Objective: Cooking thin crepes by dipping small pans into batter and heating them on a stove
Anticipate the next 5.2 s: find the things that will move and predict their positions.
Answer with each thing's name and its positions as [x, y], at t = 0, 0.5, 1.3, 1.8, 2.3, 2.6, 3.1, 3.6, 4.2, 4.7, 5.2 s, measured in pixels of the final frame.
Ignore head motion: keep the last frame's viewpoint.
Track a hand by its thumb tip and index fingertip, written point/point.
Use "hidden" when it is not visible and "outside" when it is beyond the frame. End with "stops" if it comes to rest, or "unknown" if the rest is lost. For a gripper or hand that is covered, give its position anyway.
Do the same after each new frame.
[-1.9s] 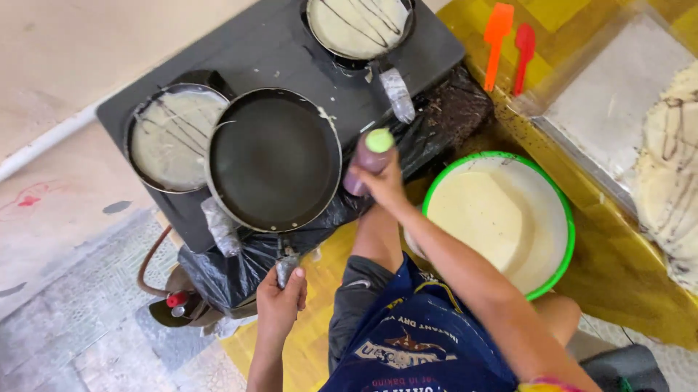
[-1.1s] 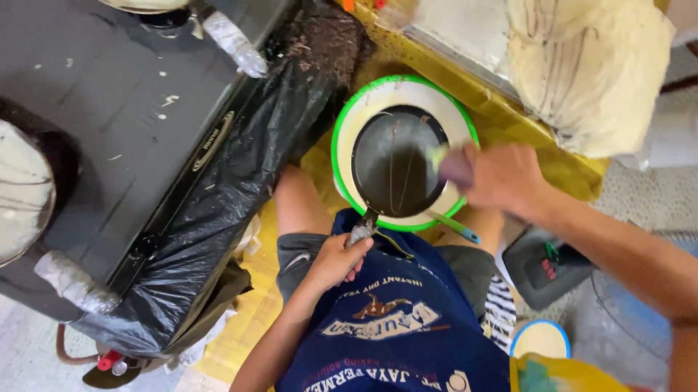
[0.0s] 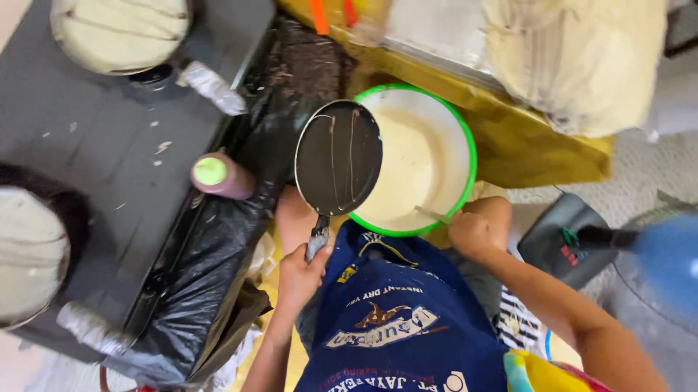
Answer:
small black frying pan with wrapped handle: [339, 157] [377, 155] [356, 135] [387, 121] [413, 170] [418, 158] [435, 153] [390, 155] [398, 155] [366, 134] outside
small black frying pan with wrapped handle: [120, 26] [120, 26] [120, 26] [120, 26] [120, 26] [120, 26] [120, 26] [120, 26] [120, 26] outside outside
ladle with green handle: [438, 217] [475, 191] [444, 138] [436, 172] [441, 162] [473, 158] [460, 171] [443, 205] [438, 219] [437, 225] [436, 231]
left hand: [330, 249]/[319, 269] [340, 217]/[316, 225] [330, 201]/[333, 223] [374, 206]/[375, 223] [374, 219]/[361, 235] [370, 228]/[358, 242] [382, 226]/[374, 243] [341, 224]/[316, 228] [335, 203]/[332, 209] [344, 217]/[344, 233] [181, 64]/[206, 78]
right hand: [455, 215]/[456, 214] [523, 212]/[531, 208] [498, 191]/[502, 166] [493, 218]/[500, 199] [478, 210]/[485, 195] [506, 218]/[516, 199] [507, 224]/[515, 205] [469, 228]/[478, 223] [456, 223]/[461, 212] [187, 55]/[186, 85] [418, 53]/[389, 45]

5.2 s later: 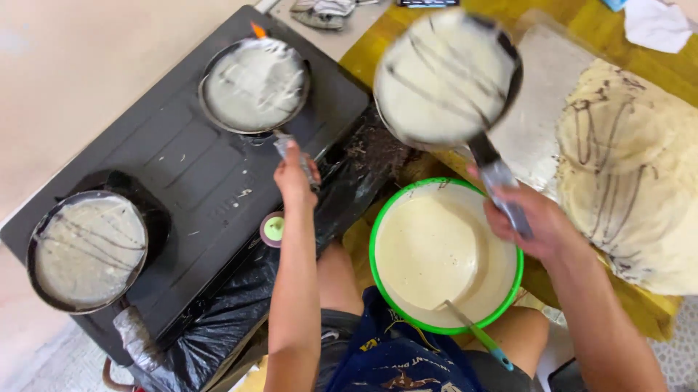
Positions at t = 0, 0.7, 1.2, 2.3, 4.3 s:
small black frying pan with wrapped handle: [255, 86] [260, 110] stops
small black frying pan with wrapped handle: [447, 78] [642, 153] [649, 146] [203, 225] hidden
left hand: [290, 144]/[305, 157] [365, 280]/[404, 298] [404, 299]/[407, 320] [289, 335]/[280, 328] unknown
right hand: [499, 193]/[471, 173] [654, 245]/[680, 211] [689, 216]/outside [319, 261]/[331, 232] [374, 243]/[375, 207]

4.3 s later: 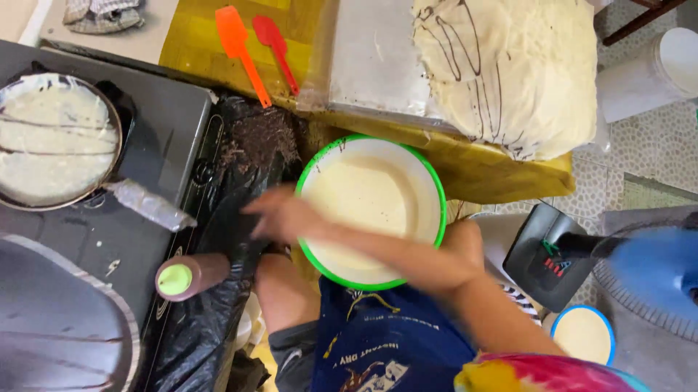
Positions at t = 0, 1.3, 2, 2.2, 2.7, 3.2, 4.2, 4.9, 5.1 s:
small black frying pan with wrapped handle: hidden hidden [309, 201] [319, 202] [347, 194] [322, 189] [375, 210] [347, 213] [358, 216]
ladle with green handle: [415, 272] [415, 272] [405, 245] [420, 228] [405, 234] [398, 213] [415, 217] [429, 217] [406, 250]
right hand: [263, 236]/[250, 199] [467, 23]/[470, 6] [437, 247]/[439, 259] [460, 240]/[462, 235] [462, 265]/[461, 240] [456, 249]/[452, 225] [453, 258]/[457, 237] [466, 252]/[475, 237] [436, 269]/[442, 259]

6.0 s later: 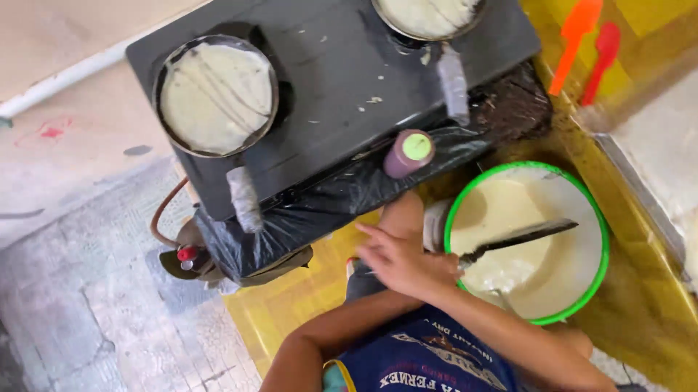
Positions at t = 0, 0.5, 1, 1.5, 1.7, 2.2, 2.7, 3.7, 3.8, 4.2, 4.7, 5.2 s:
small black frying pan with wrapped handle: [523, 235] [476, 130] [216, 84] [200, 116] stops
small black frying pan with wrapped handle: [216, 96] [193, 58] [487, 129] outside outside outside [284, 120] [533, 253] [534, 251] [474, 182] [309, 136] [489, 216]
chocolate squeeze bottle with green cap: [409, 154] [409, 154] [409, 154] [409, 154] [409, 154] [409, 154] [409, 154] [579, 330] [598, 298] [594, 230] [472, 191] [376, 160]
ladle with green handle: [504, 302] [504, 302] [504, 302] [504, 302] [504, 302] [504, 302] [504, 302] [504, 302] [504, 302] [504, 302] [504, 302] [542, 298]
left hand: [438, 255]/[435, 249] [344, 195]/[345, 197] [234, 167]/[246, 173] unknown
right hand: [361, 252]/[359, 232] [224, 168]/[234, 172] [530, 269]/[501, 237] [695, 289]/outside outside outside [400, 201]/[414, 189] [566, 322]/[581, 311] [572, 310]/[599, 304] [561, 230]/[604, 220] [384, 202]/[414, 163] [555, 330]/[549, 335]

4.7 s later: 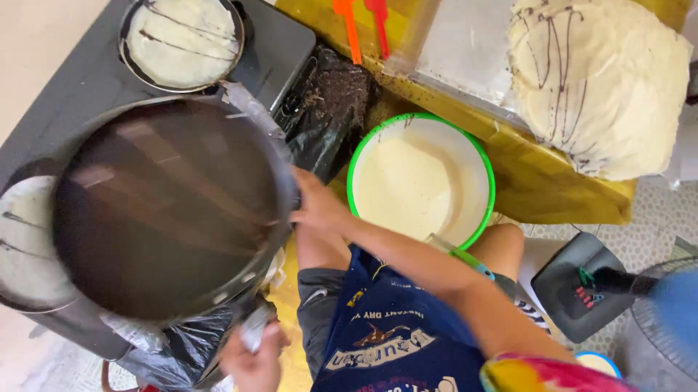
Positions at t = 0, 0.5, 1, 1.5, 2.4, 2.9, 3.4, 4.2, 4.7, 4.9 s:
small black frying pan with wrapped handle: [181, 39] [181, 39] [181, 39] [181, 39] [181, 39] [181, 39] [181, 39] [181, 39] [158, 23] outside
small black frying pan with wrapped handle: [172, 209] [394, 177] [403, 174] [388, 157] [434, 183] [448, 185] [413, 177] [407, 171] [389, 142] [259, 66]
chocolate squeeze bottle with green cap: [340, 170] [248, 190] stops
ladle with green handle: [464, 256] [464, 218] [482, 211] [477, 173] [471, 178] [502, 180] [473, 218] [465, 244] [472, 247] [474, 248]
left hand: [275, 331]/[268, 320] [363, 246]/[342, 261] [365, 228]/[350, 237] [358, 211]/[353, 232] [396, 220]/[383, 238] [398, 254]/[383, 263] [366, 239]/[342, 242] [365, 222]/[352, 232] [368, 231]/[369, 246] [302, 153]/[312, 168]
right hand: [293, 219]/[297, 170] [498, 234]/[495, 241] [528, 245]/[528, 227] [521, 216]/[514, 191] [501, 230]/[508, 206] [528, 241]/[538, 220] [503, 252]/[510, 245] [465, 205]/[470, 194] [223, 86]/[219, 102] [315, 50]/[289, 59]

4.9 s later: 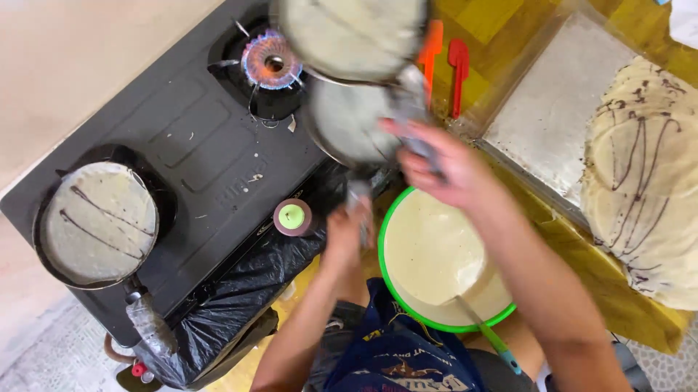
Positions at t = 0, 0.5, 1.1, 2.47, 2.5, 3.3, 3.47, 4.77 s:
small black frying pan with wrapped handle: [351, 27] [532, 192] [666, 176] [416, 142] [386, 150] [387, 245] [460, 271] [218, 196]
small black frying pan with wrapped handle: [351, 120] [281, 69] [287, 83] stops
chocolate squeeze bottle with green cap: [292, 217] [292, 217] [292, 217] [292, 217] [292, 217] [474, 314] [513, 284] [388, 215]
left hand: [364, 204]/[369, 219] [303, 134]/[320, 138] [406, 300]/[415, 308] [459, 310]/[444, 272] [442, 309]/[429, 282] [370, 335]/[357, 346] [420, 339]/[404, 346] [292, 343]/[293, 337]
right hand: [415, 129]/[385, 128] [571, 297]/[543, 286] [671, 272]/outside [447, 271]/[429, 273] [436, 271]/[413, 281] [441, 310]/[458, 267] [504, 294]/[515, 265] [422, 188]/[412, 174]

